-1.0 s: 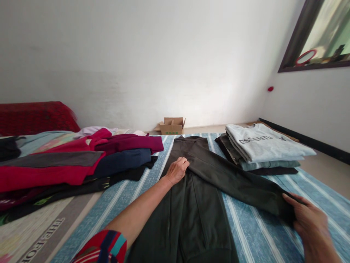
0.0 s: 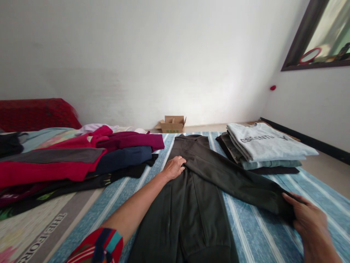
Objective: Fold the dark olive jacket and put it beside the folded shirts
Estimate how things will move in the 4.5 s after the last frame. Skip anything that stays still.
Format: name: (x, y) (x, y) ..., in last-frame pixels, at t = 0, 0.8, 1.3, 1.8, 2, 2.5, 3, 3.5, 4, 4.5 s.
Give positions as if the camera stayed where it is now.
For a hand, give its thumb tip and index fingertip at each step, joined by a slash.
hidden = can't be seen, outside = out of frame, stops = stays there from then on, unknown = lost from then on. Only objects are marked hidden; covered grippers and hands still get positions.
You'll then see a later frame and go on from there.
left hand: (183, 168)/(186, 165) (185, 169)/(187, 162) (187, 171)/(184, 163) (187, 175)/(186, 173) (186, 174)/(187, 175) (186, 174)/(188, 170) (180, 172)/(179, 170) (178, 169)/(178, 170) stops

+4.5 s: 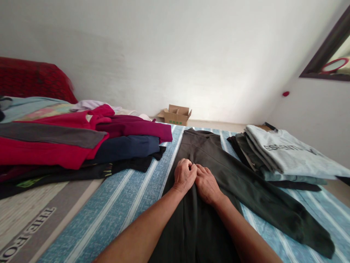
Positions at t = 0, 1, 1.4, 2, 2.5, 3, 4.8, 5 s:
dark olive jacket: (199, 195) (199, 196) (201, 196) (205, 196) (202, 195) (202, 195) (200, 187) (200, 187)
left hand: (191, 165)/(192, 170) (197, 172)/(197, 170) (200, 174)/(197, 166) (202, 174)/(198, 163) (202, 178)/(199, 166) (203, 179)/(199, 166) (189, 164)/(189, 164) (189, 155)/(190, 161)
right hand: (193, 179)/(187, 173) (206, 177)/(199, 178) (214, 175)/(207, 174) (293, 196)/(286, 190) (300, 208)/(306, 212) (291, 205)/(292, 211) outside outside

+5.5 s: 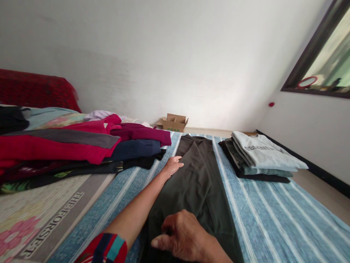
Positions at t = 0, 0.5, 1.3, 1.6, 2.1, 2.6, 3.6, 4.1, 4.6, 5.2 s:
dark olive jacket: (194, 186) (194, 191) (194, 191) (193, 191) (194, 191) (193, 190) (192, 197) (190, 190) (193, 188) (193, 188)
left hand: (185, 164)/(186, 158) (174, 186)/(170, 189) (178, 203)/(177, 201) (176, 209)/(175, 205) (173, 218)/(172, 212) (175, 227)/(173, 220) (170, 255)/(165, 236) (161, 260)/(160, 243) (179, 209)/(180, 204) (199, 184)/(194, 171)
right hand: (152, 247)/(164, 246) (210, 185)/(212, 183) (211, 177)/(212, 177) (210, 179)/(212, 182) (215, 177)/(214, 179) (190, 181)/(196, 171) (191, 181)/(194, 170) (189, 180)/(192, 169) unknown

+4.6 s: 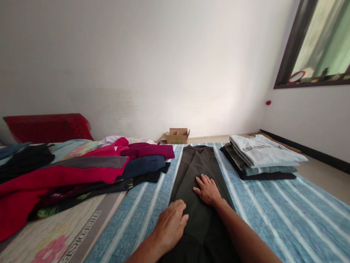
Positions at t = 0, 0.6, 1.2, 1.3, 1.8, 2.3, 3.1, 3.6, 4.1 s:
left hand: (186, 215)/(187, 211) (204, 190)/(198, 179) (206, 197)/(199, 184) (207, 206)/(199, 191) (207, 229)/(200, 207) outside outside outside outside

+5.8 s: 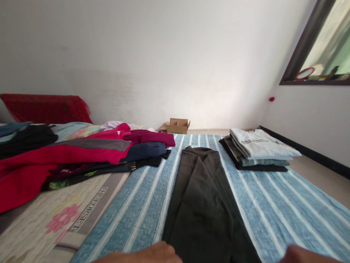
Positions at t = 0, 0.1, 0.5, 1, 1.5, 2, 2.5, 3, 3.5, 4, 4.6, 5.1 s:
dark olive jacket: hidden (203, 199) (204, 176) (203, 175) (202, 177) (202, 180) (203, 180) (203, 183) (204, 180) (200, 142) (203, 189) (203, 189)

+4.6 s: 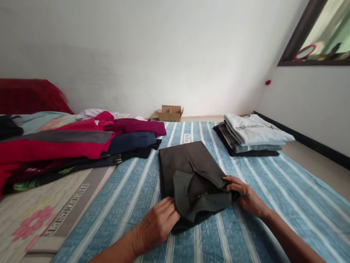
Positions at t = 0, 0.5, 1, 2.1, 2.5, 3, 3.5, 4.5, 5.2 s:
left hand: (174, 219)/(179, 226) (173, 231)/(180, 219) (186, 232)/(192, 226) (190, 216)/(187, 222) (185, 210)/(184, 209) (180, 197)/(183, 195) (182, 191)/(185, 194) (186, 195)/(187, 202) (180, 204)/(175, 190)
right hand: (231, 196)/(225, 195) (241, 202)/(228, 195) (223, 207)/(219, 209) (224, 203)/(223, 209) (225, 204)/(225, 209) (223, 205)/(223, 207) (198, 184)/(193, 176) (185, 170)/(187, 171) (215, 174)/(209, 169)

